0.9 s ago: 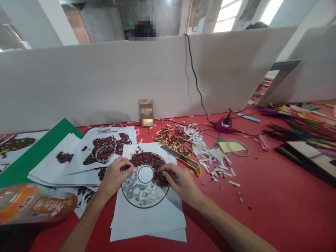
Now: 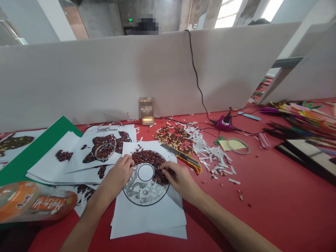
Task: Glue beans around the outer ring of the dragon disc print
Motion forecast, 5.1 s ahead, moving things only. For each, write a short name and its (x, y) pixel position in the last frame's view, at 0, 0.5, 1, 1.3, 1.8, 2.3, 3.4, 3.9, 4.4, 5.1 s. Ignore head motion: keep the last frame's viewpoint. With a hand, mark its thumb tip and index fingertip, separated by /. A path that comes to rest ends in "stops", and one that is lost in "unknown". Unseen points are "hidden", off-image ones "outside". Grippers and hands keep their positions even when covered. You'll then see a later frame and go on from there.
dragon disc print with beans: (147, 185) (147, 185) (147, 185) (147, 185) (147, 185) (147, 185) (148, 186) (154, 185) stops
left hand: (133, 165)/(134, 168) (133, 166)/(135, 169) (133, 167)/(134, 170) (132, 167)/(133, 171) (132, 166)/(133, 169) (132, 164)/(132, 167) (136, 162)/(140, 151) (128, 158)/(134, 155) (130, 161)/(139, 155) (137, 155)/(145, 153)

